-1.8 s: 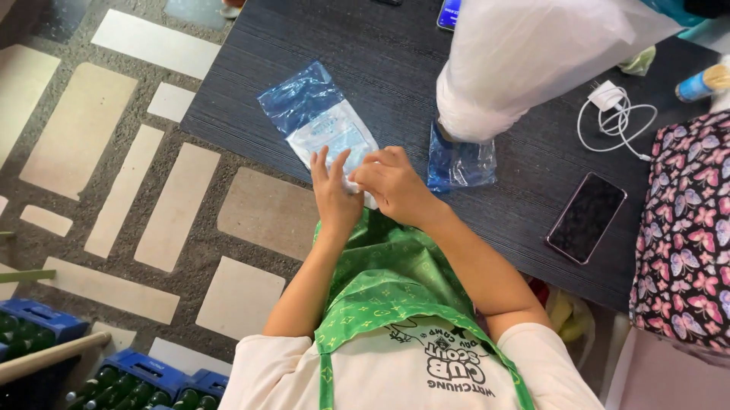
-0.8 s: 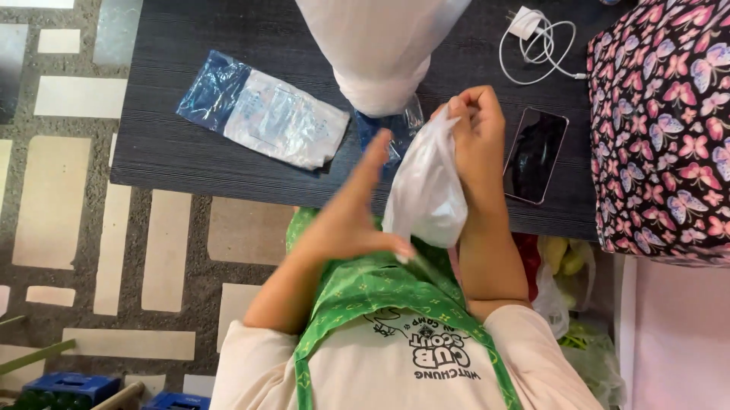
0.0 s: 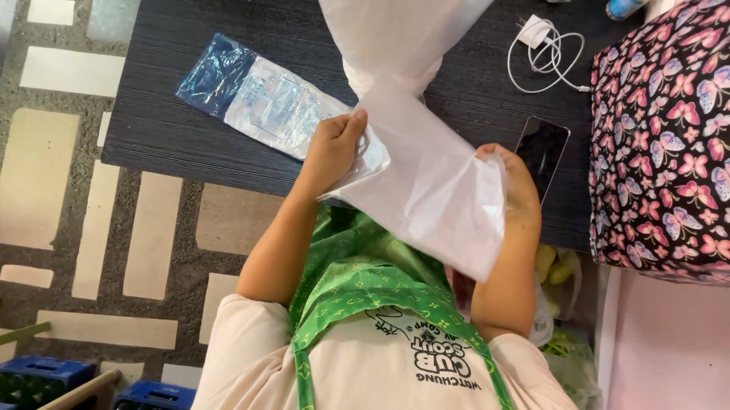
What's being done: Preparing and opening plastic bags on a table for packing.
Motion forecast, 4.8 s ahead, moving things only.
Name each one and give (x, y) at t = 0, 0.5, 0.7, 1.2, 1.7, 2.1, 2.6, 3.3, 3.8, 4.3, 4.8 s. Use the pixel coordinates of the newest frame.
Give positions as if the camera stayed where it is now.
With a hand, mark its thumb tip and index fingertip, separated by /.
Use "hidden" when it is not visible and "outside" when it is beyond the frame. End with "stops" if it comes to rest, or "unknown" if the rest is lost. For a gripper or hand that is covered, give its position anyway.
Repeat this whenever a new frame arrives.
bunch of thin white plastic bags: (422, 182) (402, 168) (397, 183) (406, 193) (393, 187) (405, 195) (405, 177) (383, 191) (391, 183) (311, 224) (320, 121)
thin translucent plastic bag: hidden hidden hidden hidden hidden hidden hidden hidden hidden (408, 207) (416, 51)
left hand: (361, 119)/(370, 135) (339, 128)/(353, 142) (328, 165)/(318, 172) (389, 161)/(381, 161) (437, 178)/(424, 110) (438, 160)/(431, 160) (391, 109)/(399, 129) (430, 136)/(426, 136) (439, 129)/(437, 127) (360, 189)/(364, 181) outside
right hand: (477, 159)/(477, 157) (463, 184)/(465, 161) (472, 149)/(471, 149) (531, 127)/(501, 115) (419, 153)/(431, 156) (439, 145)/(444, 154) (454, 136)/(448, 145) (462, 127)/(459, 107) (448, 126)/(449, 139) (575, 80)/(544, 118) outside

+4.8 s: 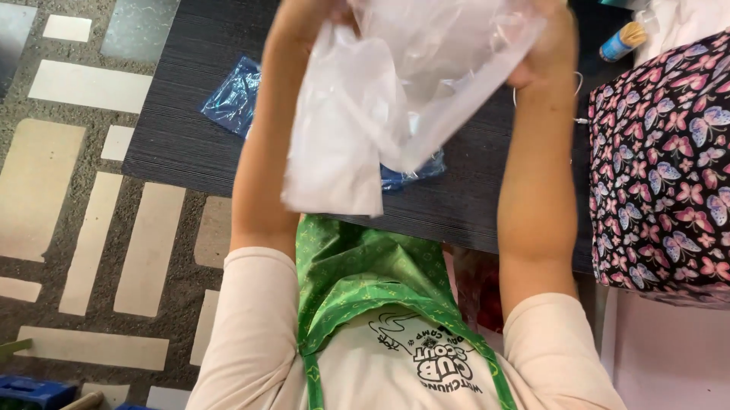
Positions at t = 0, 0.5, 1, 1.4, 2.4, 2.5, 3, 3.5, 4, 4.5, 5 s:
bunch of thin white plastic bags: (336, 137) (388, 175) (393, 193) (405, 181) (370, 212) (356, 207) (360, 208) (356, 165) (371, 175) (394, 189) (409, 179)
thin translucent plastic bag: (445, 74) (424, 48) (424, 48) (424, 48) (424, 48) (424, 48) (424, 48) hidden hidden hidden hidden
thin translucent plastic bag: hidden hidden hidden hidden (449, 165) (457, 173) (469, 170) (452, 70) (420, 69) stops
left hand: outside/(363, 26) (342, 74)/(361, 81) (405, 147)/(393, 84) (405, 129)/(411, 130) (429, 165)/(433, 137) (415, 133)/(426, 133) (414, 113)/(411, 115) (365, 50)/(364, 60) (341, 69)/(374, 74) (424, 151)/(411, 144) (434, 141)/(424, 125)
right hand: outside (472, 67)/(476, 71) (410, 135)/(406, 138) (429, 136)/(432, 134) (511, 97)/(486, 133) (523, 88)/(498, 114) (515, 73)/(509, 86) (506, 20)/(499, 31) (453, 81)/(455, 86) (418, 144)/(440, 125) (431, 139)/(438, 127)

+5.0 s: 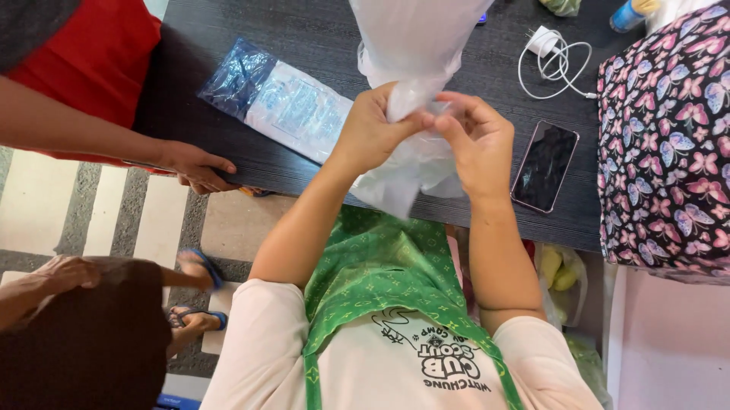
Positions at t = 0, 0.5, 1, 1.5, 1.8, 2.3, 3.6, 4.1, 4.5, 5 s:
bunch of thin white plastic bags: (408, 159) (410, 170) (359, 144) (381, 154) (368, 146) (405, 157) (385, 169) (399, 163) (402, 171) (381, 184)
thin translucent plastic bag: hidden hidden (439, 55) (412, 49) (412, 23) stops
left hand: (433, 120)/(423, 103) (438, 99)/(435, 108) outside (365, 39)/(369, 52) (346, 77)/(375, 45) (417, 127)/(408, 84) (405, 115)/(404, 113) (439, 107)/(437, 102) (434, 89)/(427, 98) (372, 157)/(398, 139)
right hand: (430, 116)/(437, 104) (469, 106)/(453, 138) outside (461, 37)/(459, 30) (420, 70)/(424, 64) (435, 117)/(432, 117) (477, 97)/(482, 97) (439, 93)/(445, 108) (448, 91)/(454, 117) (520, 64)/(507, 106)

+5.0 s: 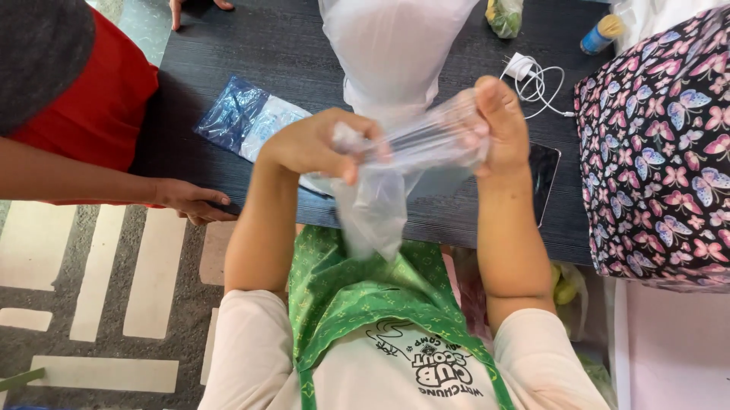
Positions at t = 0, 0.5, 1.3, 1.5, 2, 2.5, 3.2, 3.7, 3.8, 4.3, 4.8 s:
bunch of thin white plastic bags: (371, 205) (349, 125) (356, 174) (360, 193) (373, 176) (387, 178) (348, 219) (358, 122) (368, 140) (350, 166) (371, 150)
thin translucent plastic bag: (431, 142) (415, 73) (387, 49) (387, 49) (387, 49) (387, 49) (387, 49) hidden hidden hidden hidden
thin translucent plastic bag: hidden hidden hidden hidden hidden hidden (414, 175) (396, 49) (400, 42) (385, 50) (385, 50)
left hand: (360, 180)/(385, 162) outside/(318, 3) (358, 103)/(362, 99) (381, 132)/(370, 130) (396, 127)/(368, 132) (410, 127)/(384, 91) (355, 164)/(358, 155) (338, 15)/(346, 23) (354, 57)/(360, 59) (328, 84)/(349, 71) (293, 77)/(320, 78)
right hand: (491, 89)/(484, 127) outside (371, 140)/(378, 148) (397, 144)/(384, 145) (418, 122)/(414, 133) (413, 123)/(416, 124) (461, 118)/(467, 120) (440, 13)/(448, 13) (428, 56)/(439, 59) (430, 73)/(432, 79) (426, 127)/(433, 131)

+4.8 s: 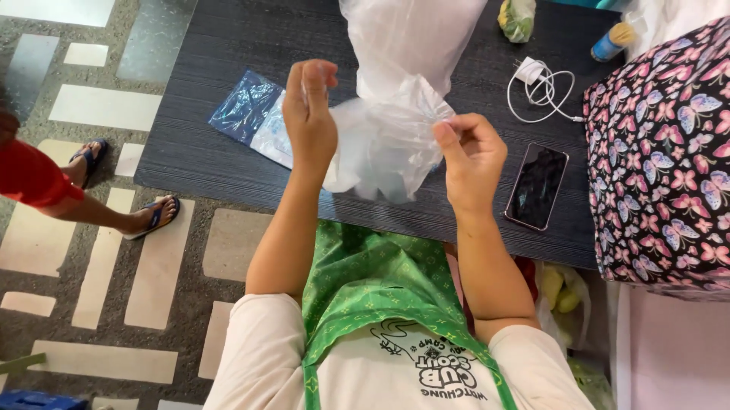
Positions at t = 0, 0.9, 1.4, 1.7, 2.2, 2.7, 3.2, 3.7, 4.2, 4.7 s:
bunch of thin white plastic bags: (382, 146) (406, 176) (415, 180) (409, 174) (407, 191) (320, 146) (383, 169) (361, 173) (369, 195) (392, 186)
thin translucent plastic bag: hidden hidden hidden hidden hidden (417, 178) (419, 52) (409, 56) stops
left hand: (311, 71)/(336, 73) (422, 132)/(417, 111) (416, 103)/(426, 108) (429, 125)/(427, 120) (420, 107)/(431, 116) (326, 100)/(330, 109) (375, 86)/(378, 92) (328, 96)/(373, 102) (407, 147)/(395, 138) (421, 150)/(413, 145)
right hand: (437, 125)/(443, 129) (434, 118)/(434, 114) (448, 114)/(447, 126) (447, 120)/(448, 120) (454, 125)/(447, 153) (483, 105)/(481, 121) (438, 62)/(444, 68) (356, 182)/(379, 125) (411, 179)/(406, 185) (436, 138)/(434, 137)

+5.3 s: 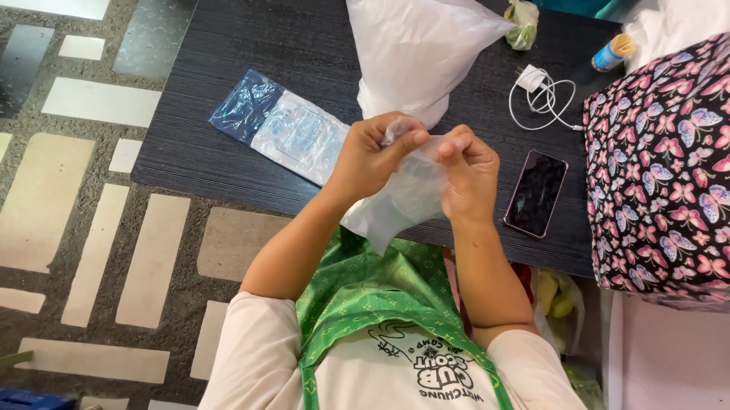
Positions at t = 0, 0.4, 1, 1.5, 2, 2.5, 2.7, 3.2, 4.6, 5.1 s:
bunch of thin white plastic bags: (397, 194) (349, 231) (376, 131) (370, 161) (374, 173) (357, 172) (363, 192) (364, 220) (329, 173) (377, 160)
thin translucent plastic bag: hidden (436, 172) (425, 62) (416, 70) (419, 58) (419, 58) (419, 58) (419, 58) hidden hidden
thin translucent plastic bag: hidden hidden hidden hidden hidden hidden hidden hidden (419, 150) (423, 62)
left hand: (426, 135)/(425, 136) (368, 187)/(374, 174) (353, 42)/(350, 60) (354, 83)/(356, 78) (350, 97)/(383, 85) (332, 85)/(350, 95) (422, 167)/(414, 116) (417, 142)/(419, 136) (354, 30)/(351, 52) (370, 66)/(377, 75)
right hand: (440, 139)/(444, 160) (534, 118)/(511, 153) (463, 22)/(456, 37) (458, 69)/(463, 71) (390, 159)/(394, 168) (431, 121)/(430, 114) (420, 125)/(428, 125) (428, 141)/(432, 128) (505, 62)/(504, 69) (467, 44)/(457, 53)

